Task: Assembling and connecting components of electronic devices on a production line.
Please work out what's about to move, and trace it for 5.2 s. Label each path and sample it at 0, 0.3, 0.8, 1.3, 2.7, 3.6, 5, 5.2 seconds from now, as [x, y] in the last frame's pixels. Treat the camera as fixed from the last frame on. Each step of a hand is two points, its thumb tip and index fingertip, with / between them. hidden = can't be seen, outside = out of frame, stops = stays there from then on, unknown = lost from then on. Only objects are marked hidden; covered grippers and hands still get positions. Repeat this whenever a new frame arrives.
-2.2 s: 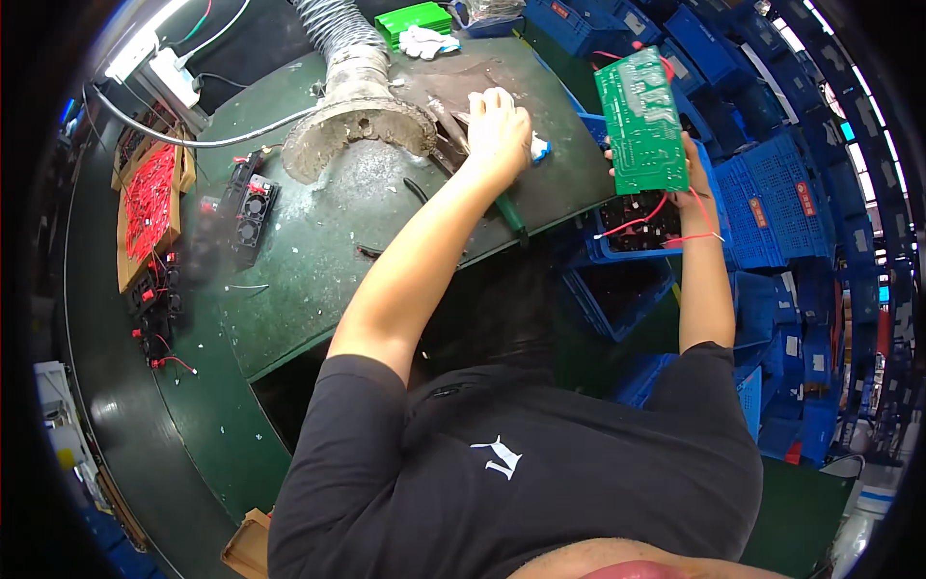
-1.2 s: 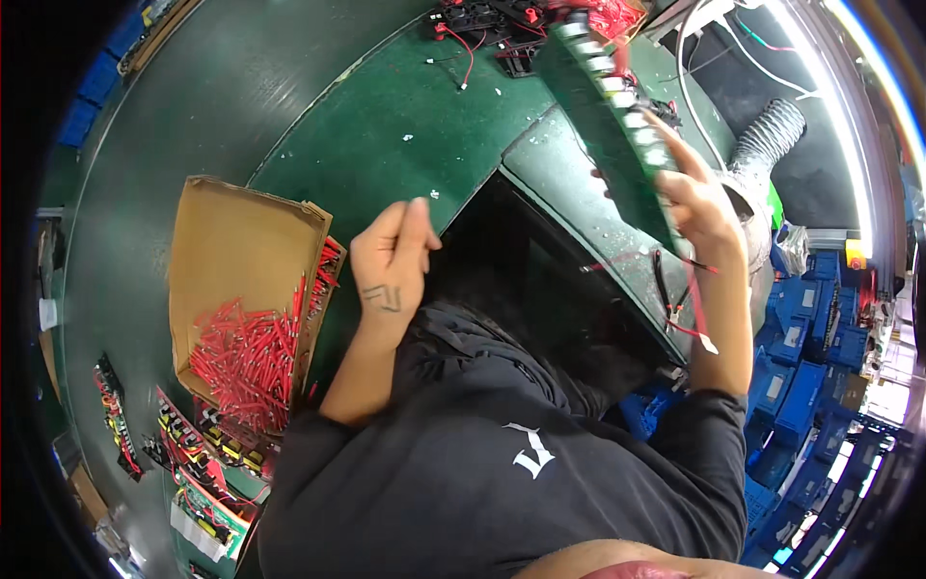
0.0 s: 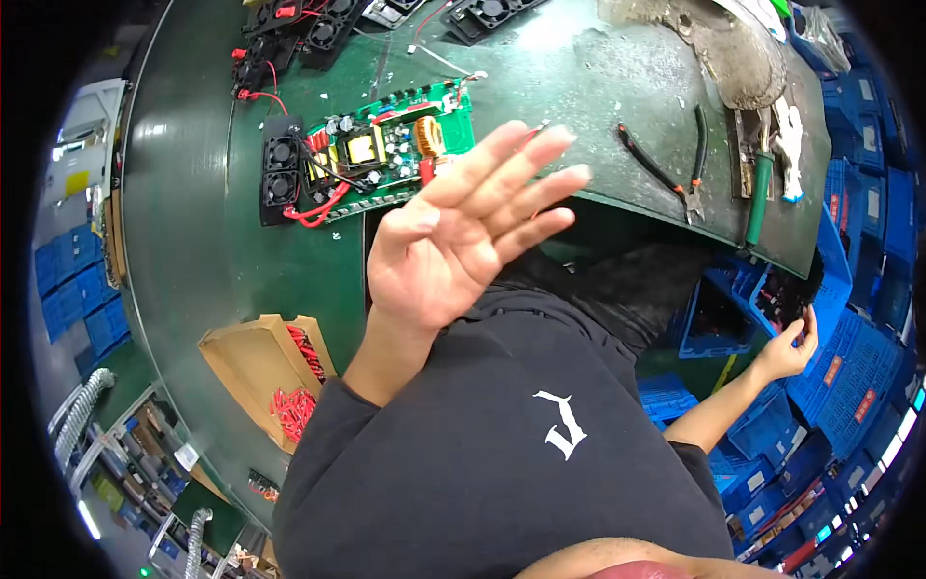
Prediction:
black socket panel: hidden hidden hidden [758, 255] [691, 299] [617, 196] [559, 265] [554, 272]
left hand: [447, 199]/[509, 125] [573, 160]/[666, 157] [671, 225]/[625, 257] [726, 235]/[693, 242] [495, 227]/[510, 213] [515, 212]/[499, 206] [502, 235]/[495, 219] [506, 226]/[499, 215]
right hand: [798, 310]/[806, 297] [762, 284]/[773, 281] [732, 250]/[755, 253] [749, 258]/[752, 269] [699, 323]/[684, 262] [619, 210]/[605, 165] [641, 265]/[536, 193] [576, 298]/[536, 199]

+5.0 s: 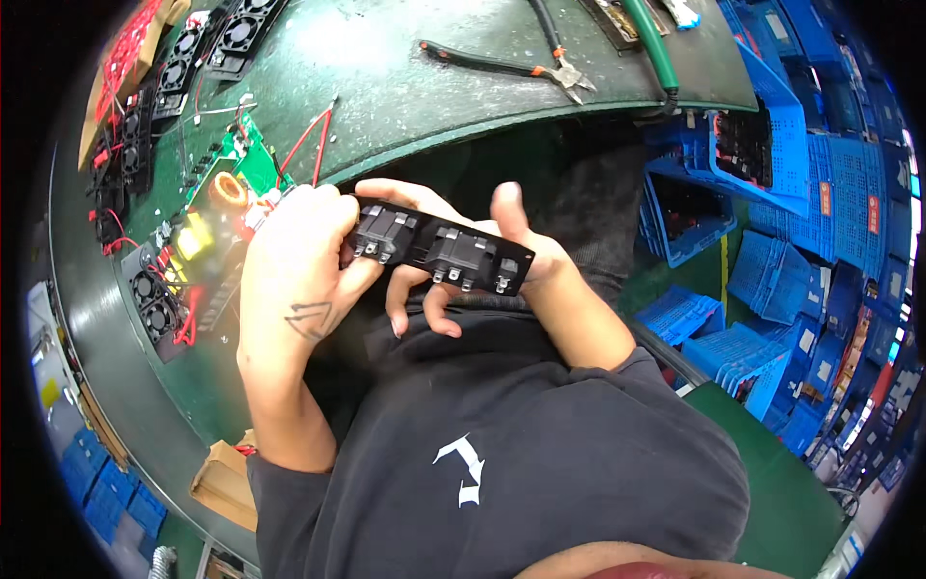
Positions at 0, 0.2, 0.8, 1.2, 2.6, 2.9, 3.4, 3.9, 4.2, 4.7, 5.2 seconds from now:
black socket panel: [437, 248] [434, 259] [463, 210] [447, 152] [485, 171] [495, 181] [536, 153] [441, 130] [436, 116] [443, 100] [438, 107]
left hand: [362, 250]/[337, 240] [355, 239]/[336, 233] [321, 174]/[326, 168] [331, 178]/[340, 177] [362, 187]/[361, 172] [355, 187]/[354, 173] [343, 185]/[339, 174] [342, 155]/[341, 144] [369, 148]/[363, 137] [382, 162]/[382, 144] [384, 164]/[382, 148]
right hand: [526, 184]/[370, 181] [467, 278]/[377, 189] [456, 227]/[422, 148] [432, 175]/[430, 93] [461, 169]/[492, 83] [475, 178]/[501, 84] [521, 145]/[526, 56] [428, 97]/[420, 45] [415, 73]/[403, 41] [418, 60]/[433, 13] [408, 68]/[423, 18]

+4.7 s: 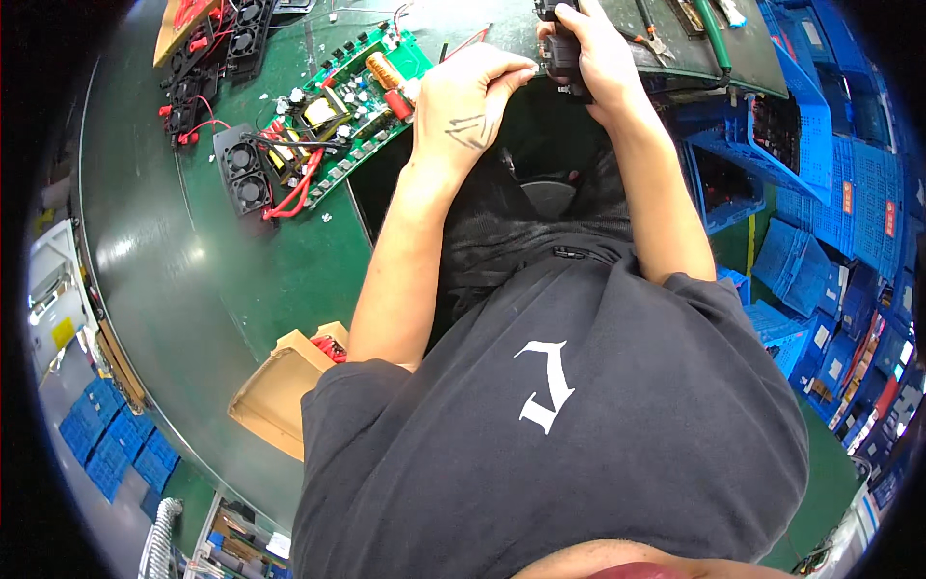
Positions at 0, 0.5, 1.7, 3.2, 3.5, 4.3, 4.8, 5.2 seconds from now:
black socket panel: [564, 43] [561, 47] [553, 21] [553, 32] [544, 32] [526, 42] [516, 45] [506, 41]
left hand: [526, 73]/[526, 61] [527, 75]/[526, 64] [518, 75]/[513, 45] [490, 34]/[497, 22] [504, 54]/[499, 49] [490, 47]/[481, 41] [487, 59]/[477, 52] [478, 52]/[474, 52]
right hand: [557, 10]/outside [550, 13]/outside [548, 11]/outside [562, 17]/outside [537, 15]/outside [521, 30]/outside [518, 54]/outside [506, 44]/outside

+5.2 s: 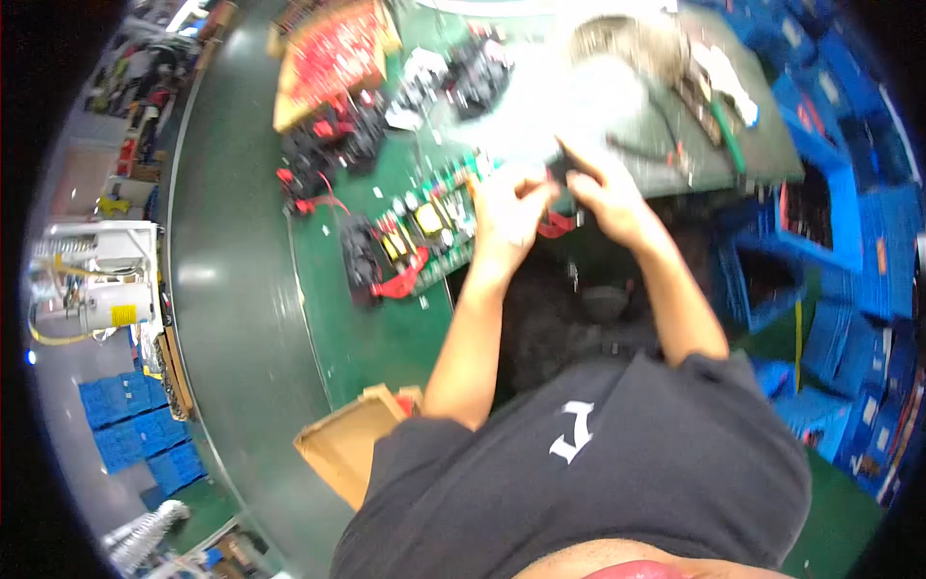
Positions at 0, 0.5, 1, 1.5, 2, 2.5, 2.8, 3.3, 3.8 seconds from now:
black socket panel: [569, 179] [585, 182] [604, 183] [605, 184] [598, 179] [593, 175] [592, 169] stops
left hand: [548, 189]/[545, 188] [563, 189]/[556, 185] [573, 187]/[566, 180] [538, 196]/[533, 185] [517, 177]/[517, 170] [535, 221]/[543, 204] [545, 203]/[550, 197] [538, 187]/[550, 181] [541, 195]/[564, 171]
right hand: [568, 183]/[552, 139] [583, 183]/[571, 134] [597, 179]/[590, 131] [597, 171]/[603, 130] [587, 169]/[588, 134] [582, 162]/[583, 130] [579, 156]/[579, 130] stops

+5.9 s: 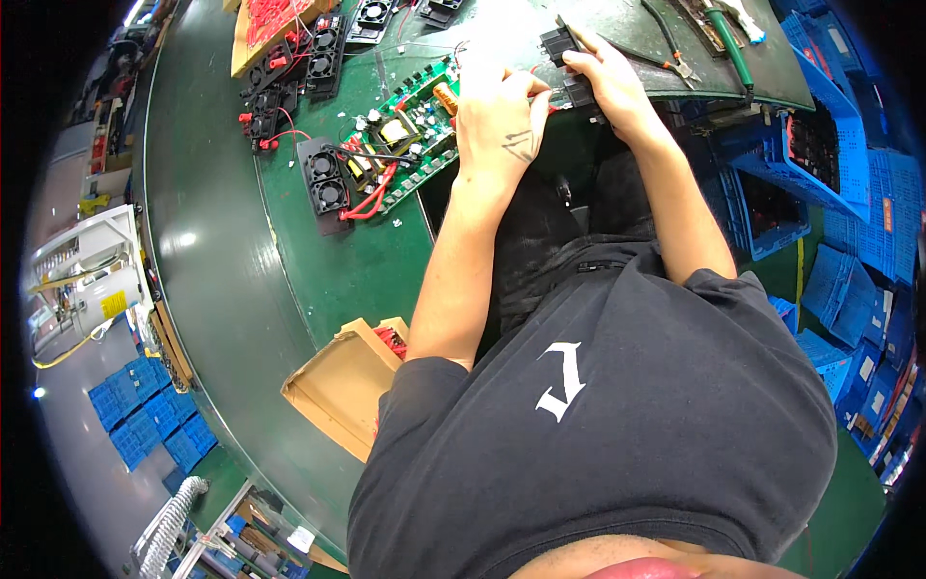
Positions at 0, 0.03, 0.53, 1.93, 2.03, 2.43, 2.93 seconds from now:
right hand: [567, 55]/[561, 29] [568, 56]/[561, 29] [567, 55]/[560, 30] [566, 51]/[556, 31] [566, 51]/[555, 30] [564, 51]/[556, 30] [551, 44]/[538, 27]

